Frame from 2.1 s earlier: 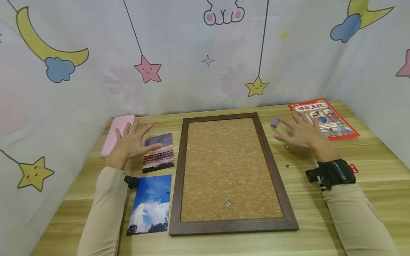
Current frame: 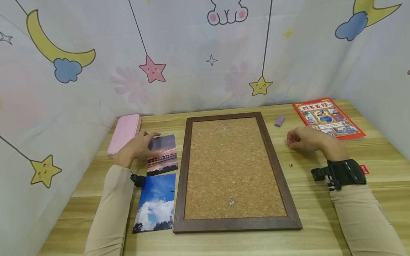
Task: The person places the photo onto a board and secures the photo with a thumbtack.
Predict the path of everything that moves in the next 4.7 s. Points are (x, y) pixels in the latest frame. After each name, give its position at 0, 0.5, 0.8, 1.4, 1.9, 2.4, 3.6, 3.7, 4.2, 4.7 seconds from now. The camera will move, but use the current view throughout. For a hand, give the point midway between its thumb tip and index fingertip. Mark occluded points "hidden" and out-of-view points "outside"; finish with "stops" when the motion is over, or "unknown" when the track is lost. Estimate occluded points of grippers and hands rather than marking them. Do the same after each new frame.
sunset bridge photo: (162, 155) (162, 154) (162, 153) (162, 144) (165, 140) (178, 136) (209, 136) (212, 136) (222, 138) (227, 141)
metal thumbtack: (288, 145) (288, 144) (285, 142) (277, 135) (266, 130) (251, 123) (231, 121) (231, 120) (227, 121) (224, 123)
left hand: (160, 144) (157, 141) (157, 136) (157, 124) (161, 120) (172, 116) (200, 117) (202, 118) (210, 121) (214, 125)
right hand: (284, 146) (282, 143) (280, 143) (272, 135) (262, 130) (247, 123) (228, 121) (228, 120) (225, 121) (221, 123)

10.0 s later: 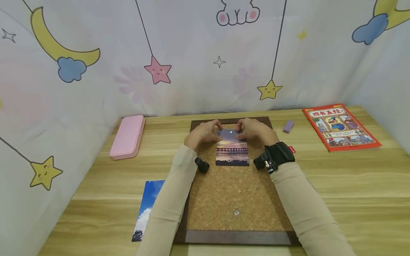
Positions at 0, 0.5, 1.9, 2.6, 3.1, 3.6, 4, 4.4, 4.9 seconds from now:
blue sky photo: (147, 208) (147, 208) (147, 208) (147, 208) (147, 208) (158, 210) stops
left hand: (219, 134) (218, 132) (195, 167) (175, 171) (162, 181) (157, 184) (157, 181) (155, 182) (154, 176)
right hand: (233, 135) (234, 132) (258, 161) (279, 157) (291, 165) (296, 175) stops

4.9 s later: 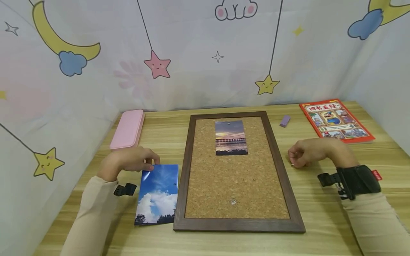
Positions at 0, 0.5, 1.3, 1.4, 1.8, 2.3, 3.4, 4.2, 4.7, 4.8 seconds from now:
blue sky photo: (158, 194) (151, 190) (177, 187) (183, 186) (201, 185) (217, 184) (230, 184) stops
metal thumbtack: (292, 164) (291, 163) (286, 159) (284, 157) (271, 153) (254, 148) (234, 159) (229, 162) stops
left hand: (155, 168) (152, 165) (173, 162) (177, 162) (190, 160) (207, 159) (216, 160) stops
right hand: (290, 165) (288, 163) (284, 159) (282, 157) (269, 152) (253, 148) (232, 159) (227, 162) stops

